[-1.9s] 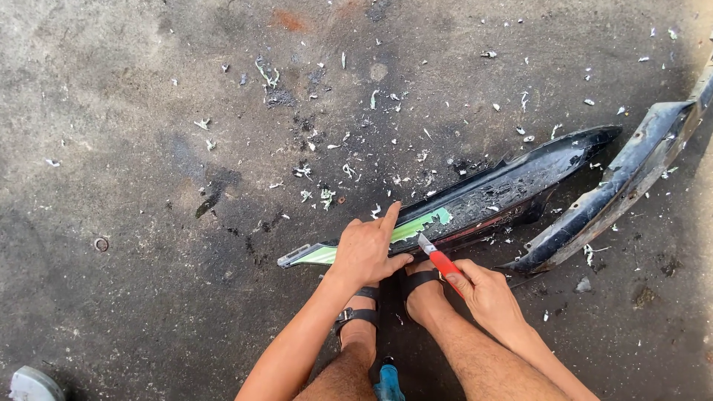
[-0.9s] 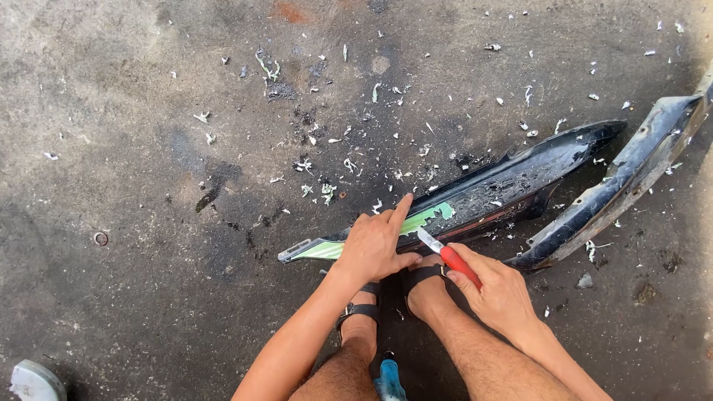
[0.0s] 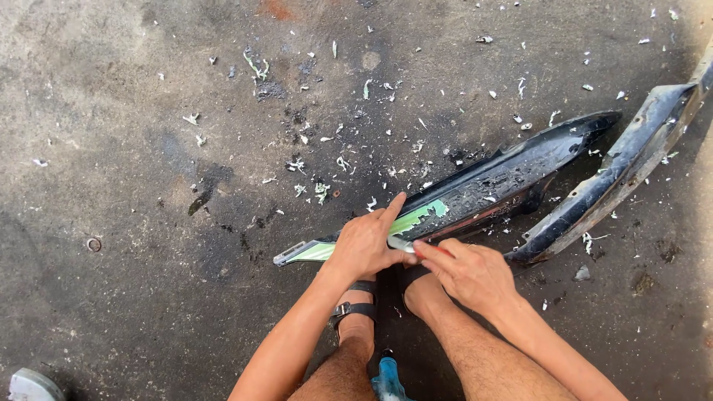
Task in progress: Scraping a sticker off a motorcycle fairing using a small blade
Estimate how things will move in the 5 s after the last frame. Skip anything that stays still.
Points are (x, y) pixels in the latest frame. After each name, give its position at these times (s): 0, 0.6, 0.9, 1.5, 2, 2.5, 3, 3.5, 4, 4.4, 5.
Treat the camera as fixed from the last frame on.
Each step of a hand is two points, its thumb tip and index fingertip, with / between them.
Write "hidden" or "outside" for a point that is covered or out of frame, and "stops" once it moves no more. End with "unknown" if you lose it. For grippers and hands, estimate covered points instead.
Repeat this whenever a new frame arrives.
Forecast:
black fairing with green sticker: (470, 194) (473, 193) (474, 192) (474, 190) (474, 187) (475, 183) (474, 186) (474, 181) stops
red utility knife: (421, 253) (430, 254) (425, 254) (429, 252) (433, 252) (450, 243) (428, 250) (419, 247) (426, 244) (429, 243) (435, 240)
left hand: (415, 263)/(400, 196) (411, 262)/(400, 196) (413, 257)/(399, 196) (419, 256)/(400, 199) (425, 252)/(402, 198) (427, 250)/(399, 191) (417, 256)/(406, 191) (413, 256)/(406, 193) (417, 248)/(404, 192) (422, 247)/(404, 194) (426, 241)/(393, 202)
right hand: (428, 263)/(416, 247) (426, 265)/(417, 251) (428, 264)/(417, 249) (434, 262)/(427, 250) (437, 261)/(429, 246) (451, 255)/(448, 235) (432, 257)/(424, 243) (423, 254)/(417, 243) (428, 250)/(422, 238) (431, 249)/(427, 240) (435, 245)/(433, 233)

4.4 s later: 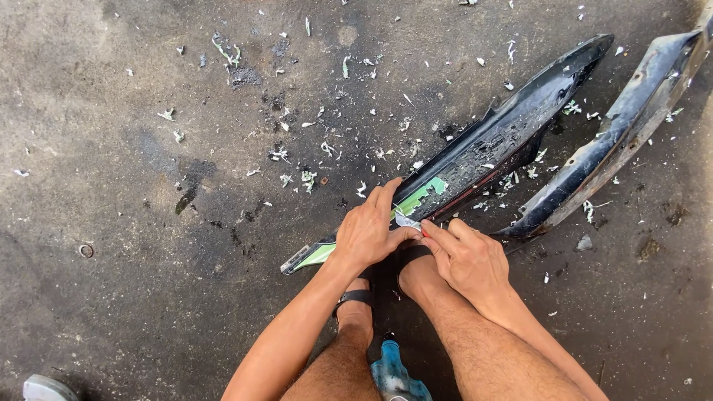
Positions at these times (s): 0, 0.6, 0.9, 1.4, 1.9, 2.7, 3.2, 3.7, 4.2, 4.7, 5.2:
black fairing with green sticker: (467, 159) (467, 158) (465, 157) (464, 160) (468, 160) (465, 156) (465, 158) (466, 166) (466, 174) (464, 183) (461, 172)
red utility knife: (424, 232) (430, 228) (434, 223) (429, 232) (419, 232) (431, 222) (437, 211) (444, 199) (445, 200) (483, 192) (503, 200)
left hand: (418, 237)/(396, 181) (421, 230)/(385, 190) (427, 226)/(381, 194) (417, 244)/(385, 191) (409, 236)/(386, 190) (420, 223)/(385, 194) (428, 212)/(384, 195) (431, 207)/(385, 197) (429, 210)/(382, 203) (435, 226)/(385, 215) (426, 214)/(383, 193)
right hand: (426, 238)/(422, 229) (430, 233)/(428, 221) (434, 230)/(433, 217) (426, 239)/(424, 225) (421, 235)/(413, 223) (429, 228)/(428, 216) (435, 216)/(437, 206) (438, 207)/(442, 197) (440, 207)/(443, 195) (459, 182)/(461, 188) (485, 196)/(479, 184)

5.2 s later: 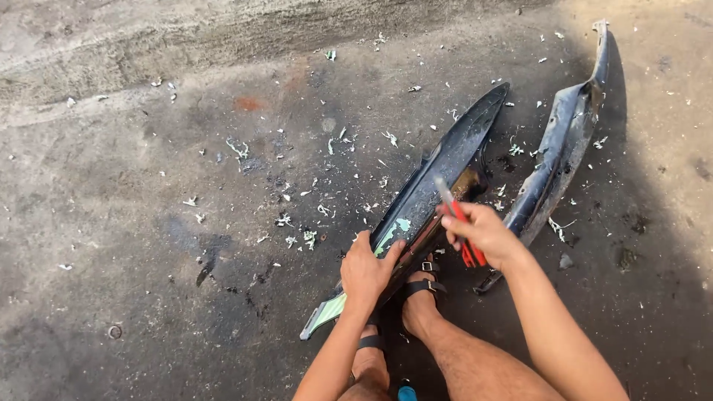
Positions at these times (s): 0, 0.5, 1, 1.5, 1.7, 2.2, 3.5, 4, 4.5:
red utility knife: (459, 221) (434, 239) (438, 236) (438, 228) (435, 221) (438, 235) (439, 215) (432, 233) (439, 229)
left hand: (401, 241)/(368, 236) (406, 255)/(376, 223) (413, 259)/(375, 221) (414, 252)/(375, 227) (415, 251)/(375, 227) (415, 253)/(377, 227) (421, 257)/(381, 231) stops
right hand: (443, 219)/(440, 214) (428, 246)/(437, 238) (448, 234)/(448, 235) (444, 224)/(444, 227) (441, 216)/(441, 219) (445, 229)/(445, 234) (446, 210)/(447, 214) (436, 223)/(442, 235) (446, 226)/(446, 232)

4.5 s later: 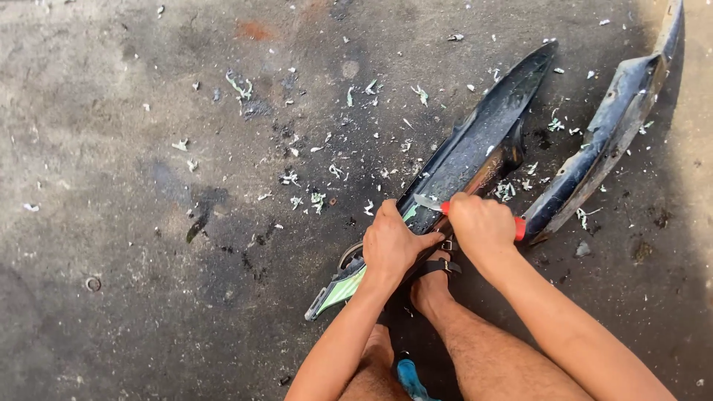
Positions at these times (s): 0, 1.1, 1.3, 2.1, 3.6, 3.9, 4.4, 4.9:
black fairing with green sticker: (450, 175) (451, 170) (449, 169) (445, 164) (437, 182) (445, 170) (442, 174) (440, 187)
red utility knife: (459, 212) (466, 213) (467, 209) (461, 205) (491, 191) (453, 203) (449, 191) (468, 193)
left hand: (437, 241)/(393, 208) (438, 238)/(392, 204) (437, 237)/(391, 202) (435, 234)/(390, 202) (427, 246)/(385, 204) (424, 247)/(385, 202) (419, 244)/(374, 205) (422, 259)/(375, 215)
right hand: (468, 209)/(467, 216) (480, 213)/(477, 215) (478, 205)/(476, 210) (472, 202)/(469, 206) (500, 189)/(498, 191) (460, 198)/(457, 200) (452, 186)/(450, 191) (474, 187)/(471, 192)

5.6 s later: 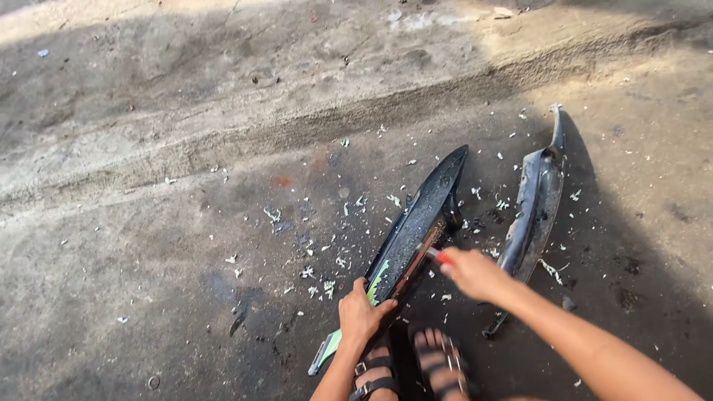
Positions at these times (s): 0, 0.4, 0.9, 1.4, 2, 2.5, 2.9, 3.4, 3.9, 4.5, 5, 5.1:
black fairing with green sticker: (408, 247) (414, 225) (416, 224) (413, 218) (415, 218) (413, 226) (412, 217) (402, 218) (402, 218) (414, 226) stops
red utility knife: (444, 260) (432, 249) (439, 247) (425, 259) (476, 192) (433, 248) (415, 253) (406, 278) (411, 280) (425, 290) (541, 281) hidden
left hand: (393, 303)/(362, 282) (390, 299)/(370, 273) (392, 308)/(374, 278) (393, 304)/(375, 276) (392, 306)/(374, 279) (391, 310)/(367, 288) (382, 288)/(358, 264) (398, 268)/(389, 268) (346, 267)/(341, 261) (400, 303)/(374, 290) (398, 300)/(380, 284) (398, 304)/(382, 287)
right hand: (446, 266)/(446, 265) (435, 250)/(443, 257) (439, 249)/(447, 255) (429, 263)/(426, 257) (474, 195)/(487, 203) (431, 247)/(443, 247) (415, 262)/(404, 248) (407, 285)/(398, 270) (412, 286)/(406, 272) (427, 305)/(419, 283) (544, 298)/(537, 320) (532, 312)/(530, 331)

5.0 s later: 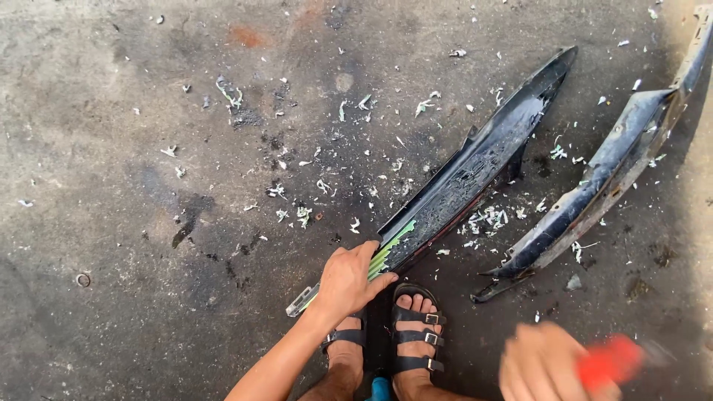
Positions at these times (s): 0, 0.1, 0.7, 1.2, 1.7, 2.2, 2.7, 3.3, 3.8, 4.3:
black fairing with green sticker: (452, 189) (453, 190) (447, 201) (446, 200) (439, 205) (445, 203) (453, 196) (457, 198) stops
red utility knife: (609, 362) hidden hidden hidden (524, 328) (422, 288) (441, 255) (424, 284) (459, 249) (447, 260)
left hand: (391, 276)/(373, 248) (391, 279)/(375, 249) (390, 277)/(370, 250) (394, 277)/(371, 254) (391, 279)/(371, 249) (401, 296)/(376, 253) (397, 286)/(378, 250) stops
right hand: (606, 395)/outside (571, 384)/(552, 393) (405, 305)/(408, 311) (412, 303)/(415, 308) (522, 343)/(499, 340) (422, 297)/(416, 280) (439, 266)/(438, 254) (429, 288)/(423, 274) (455, 260)/(454, 249) (445, 268)/(437, 266)

